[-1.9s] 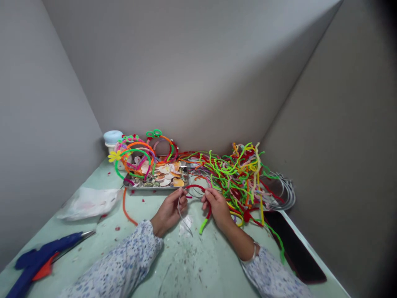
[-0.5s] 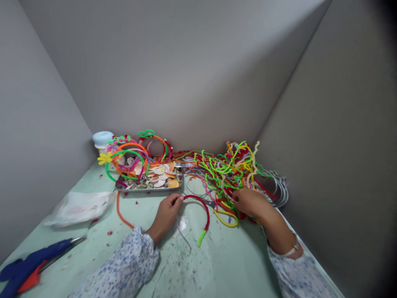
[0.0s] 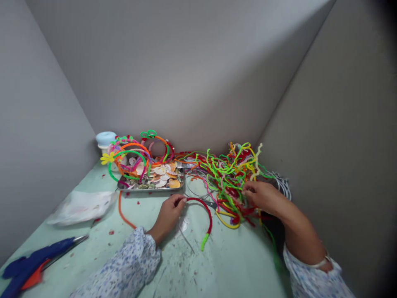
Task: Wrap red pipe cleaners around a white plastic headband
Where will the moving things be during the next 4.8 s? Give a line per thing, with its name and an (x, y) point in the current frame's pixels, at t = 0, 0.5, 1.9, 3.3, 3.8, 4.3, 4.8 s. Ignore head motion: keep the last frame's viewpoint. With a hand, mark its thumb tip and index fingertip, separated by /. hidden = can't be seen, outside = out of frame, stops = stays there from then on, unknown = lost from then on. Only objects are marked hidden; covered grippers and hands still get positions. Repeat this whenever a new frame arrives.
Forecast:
left hand: (185, 200)/(188, 201) (186, 199)/(188, 201) (218, 176)/(219, 179) (222, 181)/(220, 180) (228, 180)/(223, 181) (218, 177)/(216, 177) (213, 171)/(212, 169)
right hand: (245, 191)/(244, 194) (229, 193)/(231, 197) (243, 183)/(243, 190) (235, 189)/(229, 190) (238, 190)/(234, 193) (249, 186)/(247, 190) (288, 190)/(287, 190)

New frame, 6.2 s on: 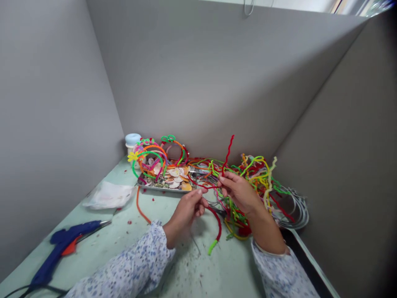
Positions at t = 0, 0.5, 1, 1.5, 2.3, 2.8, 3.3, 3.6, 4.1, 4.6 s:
long red pipe cleaner: (219, 185) (226, 184) (230, 179) (230, 176) (241, 178) (239, 179) (234, 180) (232, 178) (233, 180) (218, 185)
left hand: (204, 191)/(208, 193) (195, 186)/(202, 188) (191, 183)/(196, 185) (182, 178)/(188, 179) (193, 184)/(199, 193) (203, 193)/(205, 203) (208, 200)/(206, 209) (206, 199)/(204, 206) (210, 203)/(205, 211) (210, 201)/(207, 208)
right hand: (220, 178)/(220, 180) (236, 173)/(232, 177) (258, 166)/(251, 170) (258, 167)/(252, 170) (215, 183)/(215, 188) (215, 185)/(215, 189) (220, 183)/(220, 188) (230, 178)/(229, 183) (235, 175)/(235, 179) (209, 188)/(211, 195)

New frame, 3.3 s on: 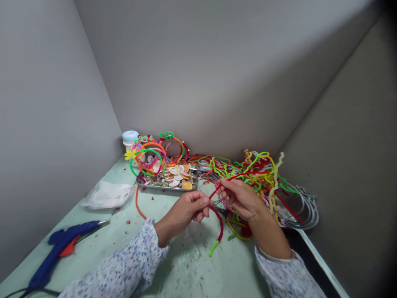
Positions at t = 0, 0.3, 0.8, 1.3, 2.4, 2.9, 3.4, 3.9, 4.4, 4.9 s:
long red pipe cleaner: (237, 176) (234, 174) (236, 176) (220, 182) (207, 202) (204, 205) (205, 212) (207, 213) (185, 233) (185, 239)
left hand: (210, 198)/(208, 207) (208, 196)/(206, 204) (211, 200)/(207, 209) (212, 199)/(209, 206) (212, 199)/(208, 209) (213, 200)/(209, 206) (217, 206)/(211, 212) (216, 209)/(210, 215) (213, 197)/(215, 207) (212, 199)/(213, 208)
right hand: (222, 180)/(222, 185) (232, 174)/(232, 179) (238, 171)/(238, 175) (211, 185)/(213, 192) (218, 181)/(216, 185) (226, 176)/(225, 179) (238, 170)/(240, 174) (243, 168)/(244, 171) (223, 177)/(225, 179) (222, 175)/(227, 180)

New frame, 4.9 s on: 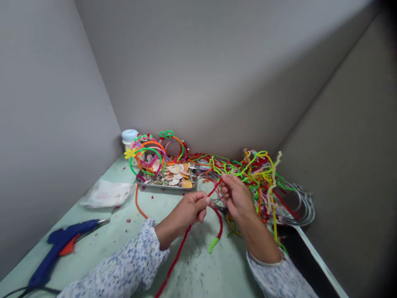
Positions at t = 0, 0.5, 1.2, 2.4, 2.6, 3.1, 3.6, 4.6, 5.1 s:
long red pipe cleaner: (184, 238) (185, 237) (191, 237) (190, 238) (189, 238) (187, 241) (200, 224) (207, 234) (214, 230)
left hand: (212, 198)/(212, 207) (209, 197)/(212, 207) (213, 198)/(215, 208) (213, 199)/(218, 208) (213, 198)/(217, 207) (212, 199)/(214, 208) (213, 199)/(221, 211) (212, 228)/(217, 237) (214, 235)/(217, 243)
right hand: (222, 174)/(226, 179) (224, 176)/(223, 177) (224, 175)/(226, 181) (222, 174)/(223, 178) (222, 174)/(224, 180) (223, 174)/(227, 181) (238, 170)/(240, 172) unknown

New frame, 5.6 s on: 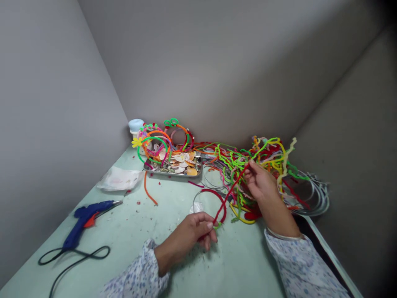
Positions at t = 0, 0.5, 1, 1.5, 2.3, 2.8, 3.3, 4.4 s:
white headband partly wrapped in red and green: (216, 193) (216, 193) (216, 193) (216, 193) (216, 193) (206, 189) (205, 193) (204, 196)
long red pipe cleaner: (225, 199) (234, 189) (240, 185) (227, 164) (232, 170) (243, 169) (249, 174) (241, 167)
left hand: (215, 222)/(215, 227) (211, 211)/(211, 218) (206, 211)/(205, 217) (202, 202)/(204, 208) (202, 202)/(203, 212) (199, 194)/(197, 191) (199, 193)/(199, 195) (204, 198)/(205, 196)
right hand: (249, 160)/(252, 164) (261, 161)/(265, 163) (276, 160)/(277, 162) (205, 194)/(206, 198) (207, 200)/(207, 202) (216, 194)/(217, 194) (215, 197)/(217, 194) (213, 195)/(211, 193)

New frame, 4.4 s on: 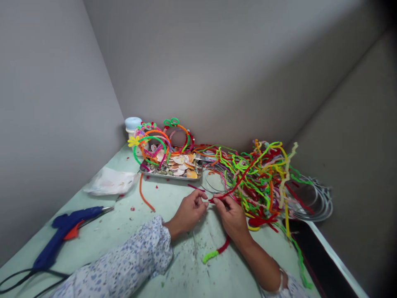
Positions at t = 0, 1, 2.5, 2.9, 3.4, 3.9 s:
long red pipe cleaner: (247, 170) (245, 173) (246, 183) (209, 257) (221, 256) (227, 259)
right hand: (217, 199)/(214, 197) (215, 201)/(212, 199) (211, 207)/(205, 204) stops

